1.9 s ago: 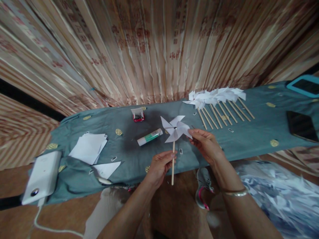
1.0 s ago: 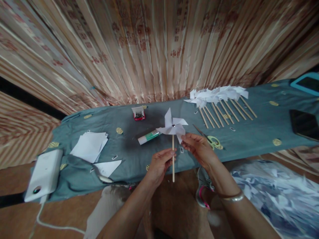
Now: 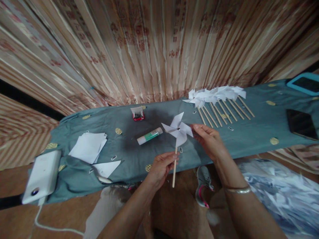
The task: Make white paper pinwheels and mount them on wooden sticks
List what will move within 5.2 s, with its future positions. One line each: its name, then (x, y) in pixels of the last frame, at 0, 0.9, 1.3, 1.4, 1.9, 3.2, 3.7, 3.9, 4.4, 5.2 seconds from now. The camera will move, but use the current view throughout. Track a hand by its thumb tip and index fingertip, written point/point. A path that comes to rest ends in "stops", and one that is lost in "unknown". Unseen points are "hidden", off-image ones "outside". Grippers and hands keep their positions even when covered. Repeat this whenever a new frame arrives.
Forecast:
white paper pinwheel on a wooden stick: (178, 130) (176, 130) (175, 129) (175, 129) (174, 128) (172, 127) (174, 127) (174, 127) (179, 122) (191, 99)
right hand: (194, 126)/(193, 128) (188, 131)/(188, 132) (185, 132)/(186, 133) (184, 133)/(184, 132) (179, 135)/(180, 135) (182, 136)/(184, 138) (175, 141)/(179, 147) (173, 141)/(176, 147) (177, 140)/(179, 145) (193, 108)/(196, 107)

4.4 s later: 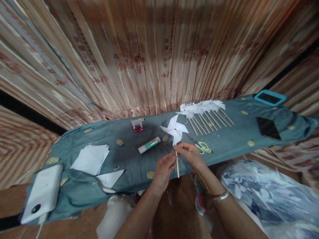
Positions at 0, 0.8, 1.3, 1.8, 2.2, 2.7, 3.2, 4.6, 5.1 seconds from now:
white paper pinwheel on a wooden stick: (175, 131) (182, 112) (183, 113) (182, 114) stops
left hand: (177, 156)/(177, 154) (178, 160)/(178, 157) (178, 159)/(177, 157) (176, 160)/(177, 158) (174, 163)/(175, 160) (167, 165)/(169, 163) (178, 163)/(179, 161) (181, 178)/(180, 160) (162, 157)/(166, 150)
right hand: (174, 146)/(176, 151) (185, 119)/(187, 118) (184, 119)/(187, 116) unknown

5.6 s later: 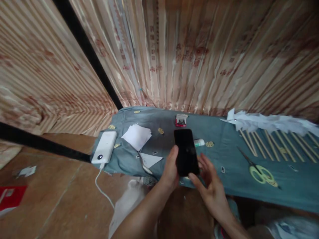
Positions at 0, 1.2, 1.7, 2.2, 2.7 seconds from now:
black smartphone: (186, 152) (219, 160) (219, 161) (214, 159) (226, 160)
left hand: (177, 145)/(190, 149) (189, 147)/(200, 151) (188, 147)/(197, 150) unknown
right hand: (193, 173)/(202, 155) (201, 176)/(200, 163) (201, 175)/(198, 160) (198, 175)/(198, 161) (213, 165)/(206, 158)

